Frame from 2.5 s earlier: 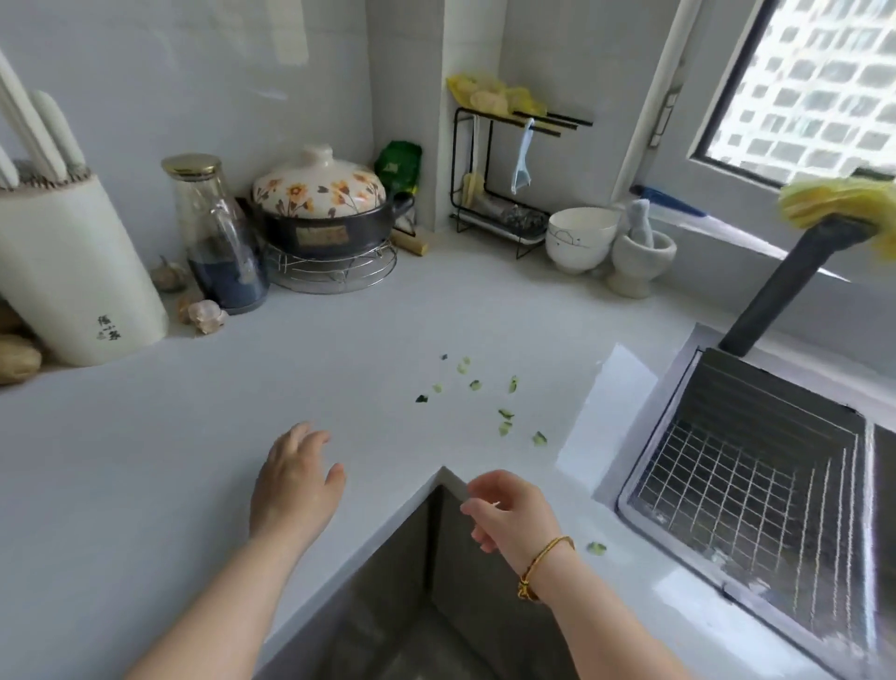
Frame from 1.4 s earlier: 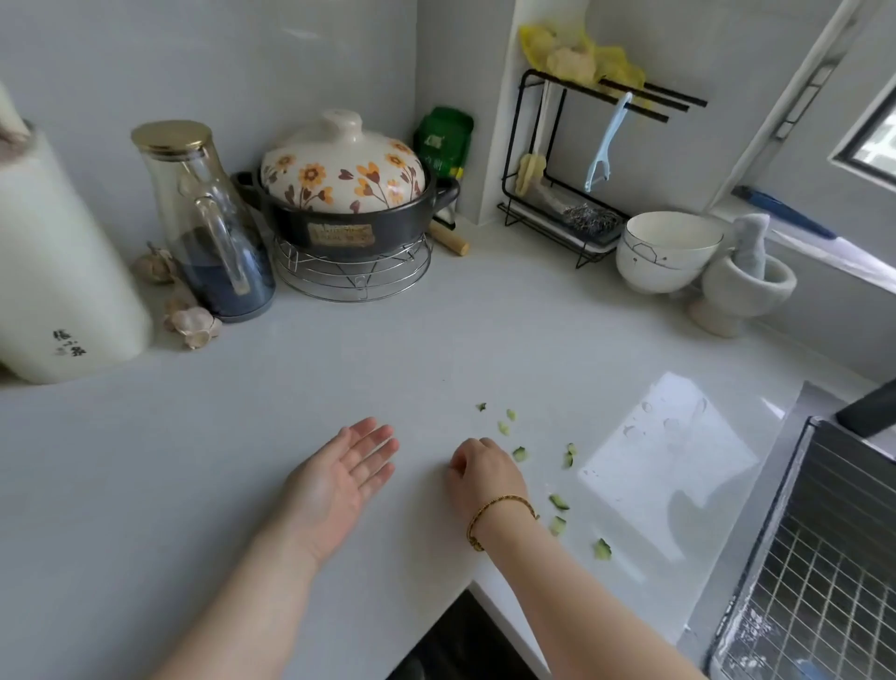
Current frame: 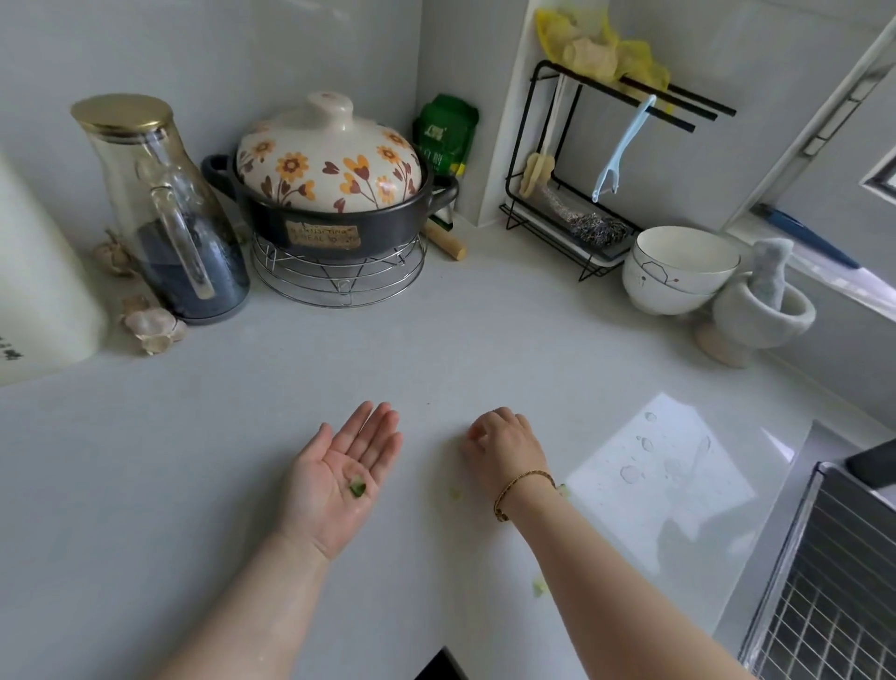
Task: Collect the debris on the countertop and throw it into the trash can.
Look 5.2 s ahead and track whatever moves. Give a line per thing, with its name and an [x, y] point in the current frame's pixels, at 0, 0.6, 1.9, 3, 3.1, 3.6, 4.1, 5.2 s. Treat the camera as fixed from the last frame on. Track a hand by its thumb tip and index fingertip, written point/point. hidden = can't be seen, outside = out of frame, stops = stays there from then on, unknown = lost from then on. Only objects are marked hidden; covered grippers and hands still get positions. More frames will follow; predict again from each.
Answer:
green vegetable scraps: [357, 488] [355, 496] [385, 491] [373, 490] [375, 490] [394, 490] [419, 493] [412, 511]
left hand: [337, 415]/[383, 408] [335, 418]/[383, 413] [375, 438]/[415, 411] [360, 416]/[404, 414] [371, 410]/[409, 413] [383, 417]/[431, 416] [410, 424]/[457, 427] [417, 439]/[452, 449]
right hand: [469, 430]/[460, 433] [458, 487]/[454, 486] [499, 463]/[497, 468] [493, 449]/[491, 436] [493, 446]/[490, 440] [511, 457]/[513, 465] [514, 487]/[510, 460] [559, 483]/[553, 478]

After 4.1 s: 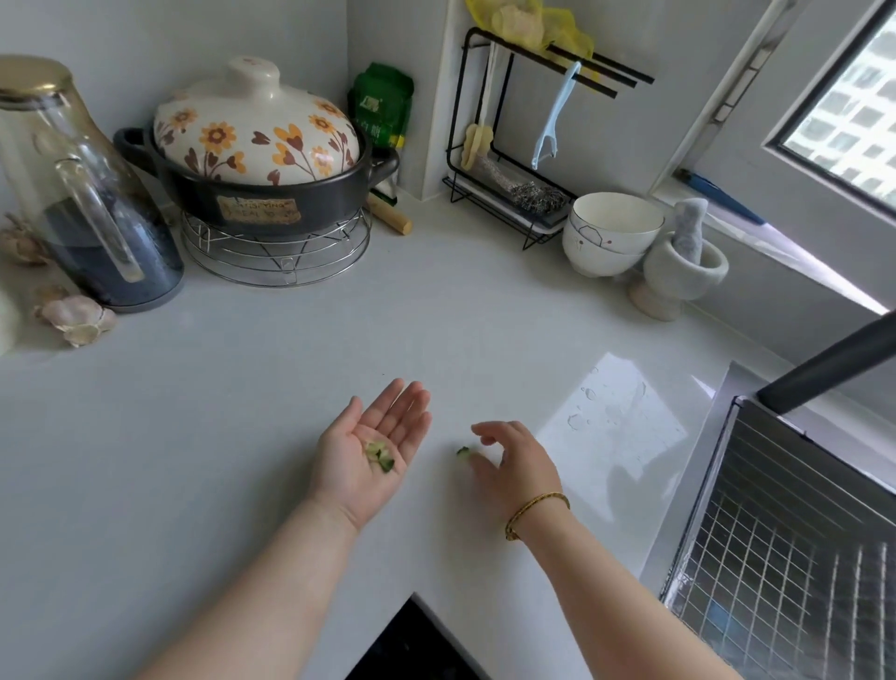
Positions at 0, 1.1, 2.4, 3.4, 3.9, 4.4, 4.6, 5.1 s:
green vegetable scraps: [379, 457] [375, 476] [386, 484] [404, 496] [422, 504] [458, 519] [460, 524] [484, 531]
left hand: [365, 392]/[410, 388] [373, 406]/[407, 410] [385, 409]/[429, 410] [407, 414]/[444, 421] [424, 456]/[458, 421] [472, 447]/[504, 437] [473, 472]/[504, 440] [501, 465]/[527, 450]
right hand: [470, 442]/[465, 418] [512, 436]/[507, 432] [516, 448]/[506, 455] [507, 520]/[515, 526] [500, 511]/[492, 502] [515, 491]/[503, 485] [550, 519]/[550, 499] [514, 520]/[512, 532]

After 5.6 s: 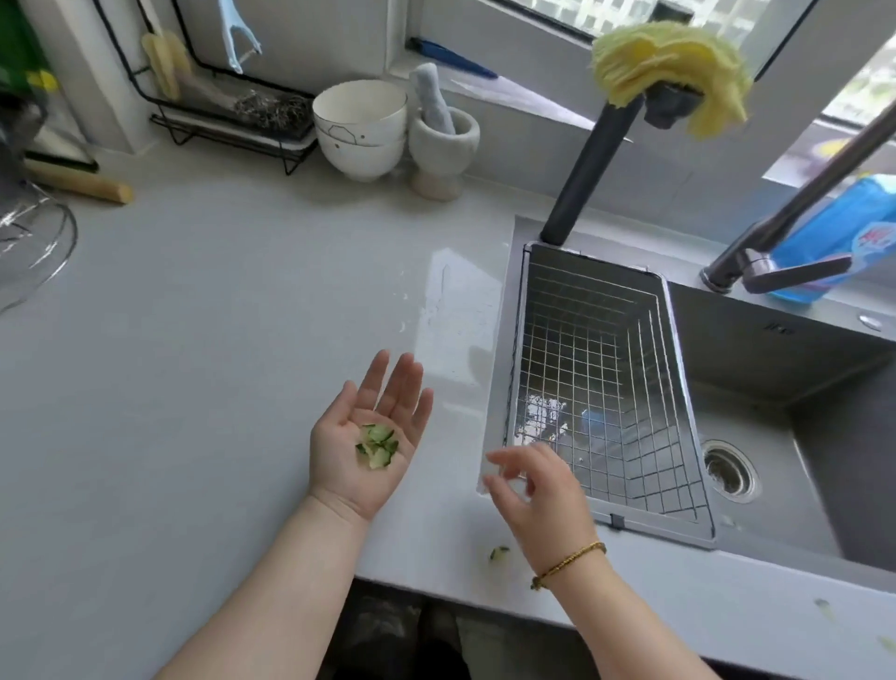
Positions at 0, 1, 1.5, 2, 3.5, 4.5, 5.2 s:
green vegetable scraps: [377, 446] [656, 595] [801, 600] [851, 571] [873, 571] outside outside
left hand: [371, 380]/[397, 354] [628, 514]/[683, 507] [772, 515]/[859, 532] [880, 499]/[888, 500] [888, 515]/outside outside outside
right hand: [479, 461]/[477, 450] [798, 587]/[801, 584] [839, 597]/[820, 575] [879, 611]/outside outside outside outside

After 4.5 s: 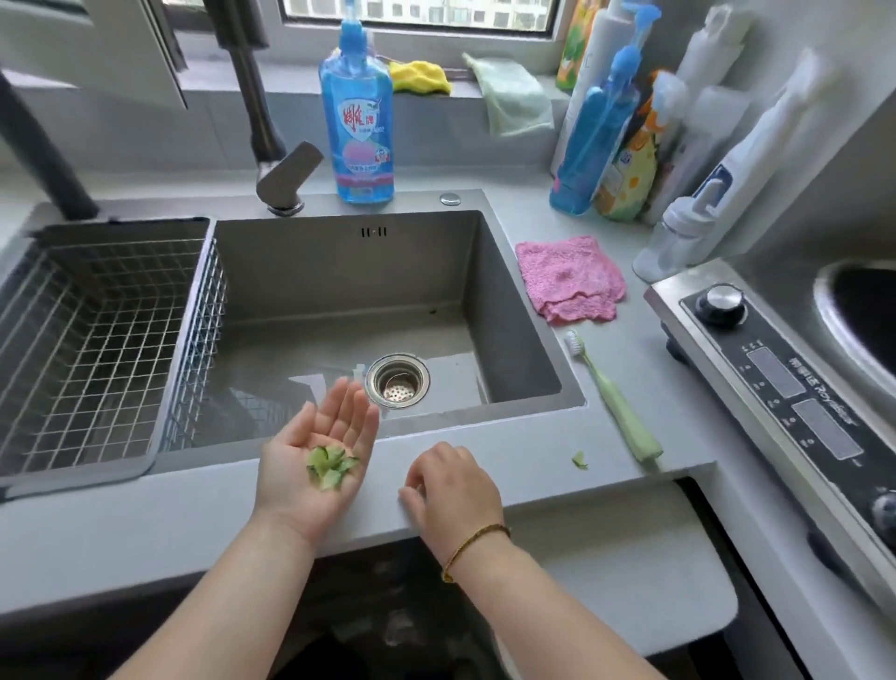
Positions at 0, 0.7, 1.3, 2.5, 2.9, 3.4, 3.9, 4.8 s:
green vegetable scraps: [330, 465] [413, 446] [438, 429] [495, 476] [503, 517] outside outside [568, 639]
white trash can lid: [623, 568] [623, 568] [623, 568] [623, 568] [623, 568] [623, 568] [628, 590] [642, 546]
left hand: [321, 422]/[352, 381] [415, 403]/[440, 374] [455, 373]/[472, 366] [514, 420]/[550, 419] [515, 449]/[555, 451] [527, 616]/[606, 644] [470, 650]/[540, 670] [532, 592]/[559, 572]
right hand: [397, 459]/[402, 453] [579, 448]/[581, 429] [584, 451]/[589, 461] [532, 442]/[531, 422] [610, 506]/[600, 508] [678, 650]/outside [655, 653]/outside [674, 548]/[680, 581]

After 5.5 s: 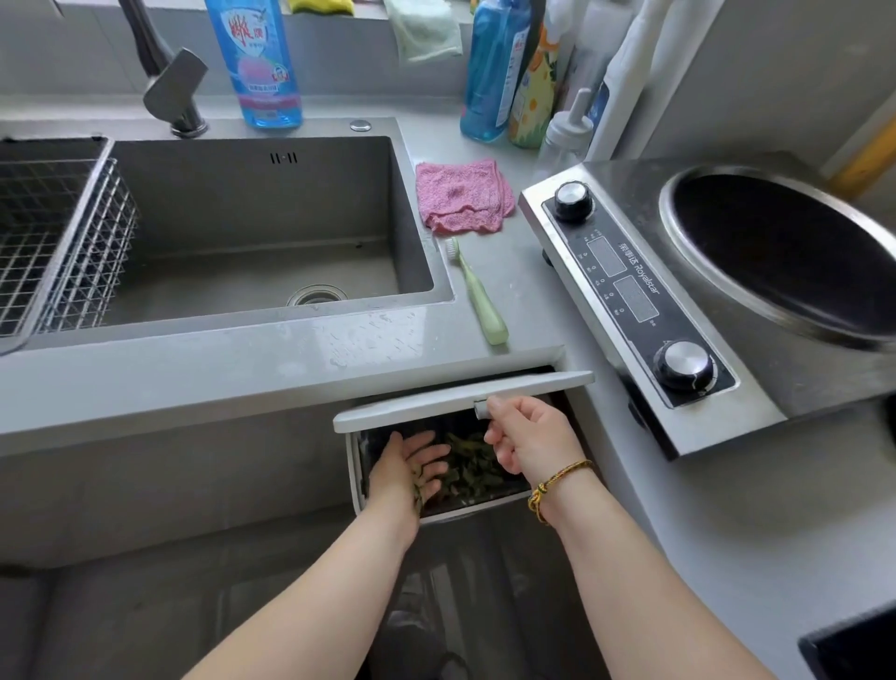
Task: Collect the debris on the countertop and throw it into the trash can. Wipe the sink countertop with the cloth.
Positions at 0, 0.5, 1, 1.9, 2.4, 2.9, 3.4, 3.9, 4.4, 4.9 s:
white trash can lid: [465, 400] [463, 399] [464, 403] [462, 449] [405, 434] stops
light green toothbrush: [477, 293] [477, 293] [477, 293] [477, 293] [477, 293] [468, 276] [400, 176] [360, 112] [359, 110] [370, 114]
left hand: [401, 432]/[441, 433] [476, 485]/[482, 416] [447, 493]/[455, 468] [298, 417]/[311, 428] [229, 256]/[243, 285] [234, 226]/[238, 228] [147, 183]/[133, 147] [129, 247]/[112, 203] [133, 220]/[115, 200] [127, 227]/[114, 195]
right hand: [484, 395]/[485, 417] [484, 398]/[483, 419] [486, 410]/[482, 430] [488, 518]/[480, 528] [461, 332]/[453, 329] [468, 294]/[487, 283] [411, 193]/[418, 185] [376, 112]/[380, 115] [389, 110]/[384, 104] [415, 184]/[450, 163]

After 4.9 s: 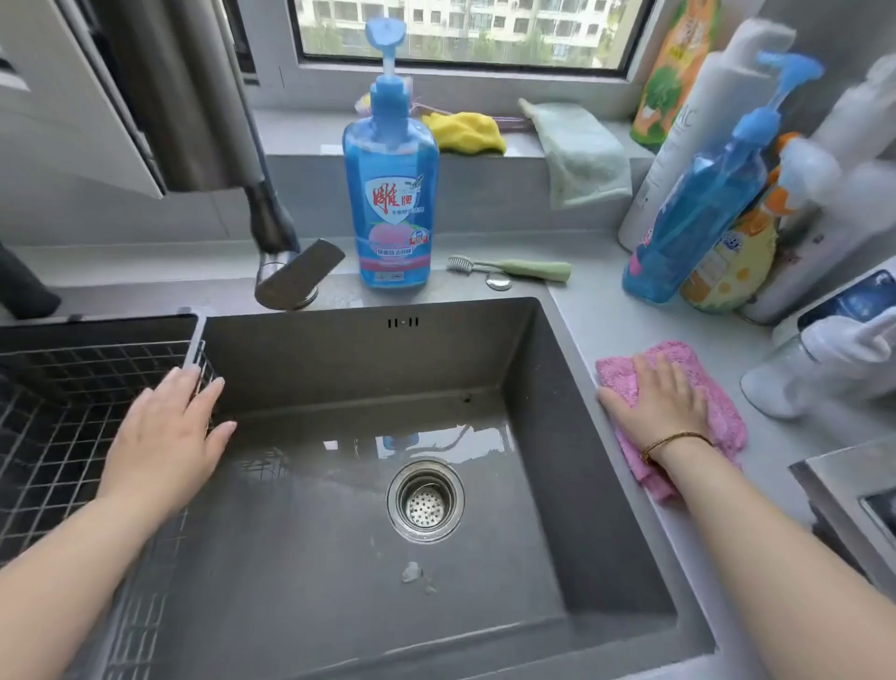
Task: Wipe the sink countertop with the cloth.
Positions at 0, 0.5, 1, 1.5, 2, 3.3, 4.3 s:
pink cloth: [672, 414] [637, 403] [614, 390] [650, 630] outside outside outside
left hand: [215, 445]/[202, 400] [361, 574]/[362, 545] outside/[362, 669] [342, 647]/[361, 597] [335, 650]/[352, 611] outside outside
right hand: [596, 386]/[635, 350] [573, 390]/[568, 352] [549, 379]/[546, 351] [550, 588]/[539, 582] outside outside outside

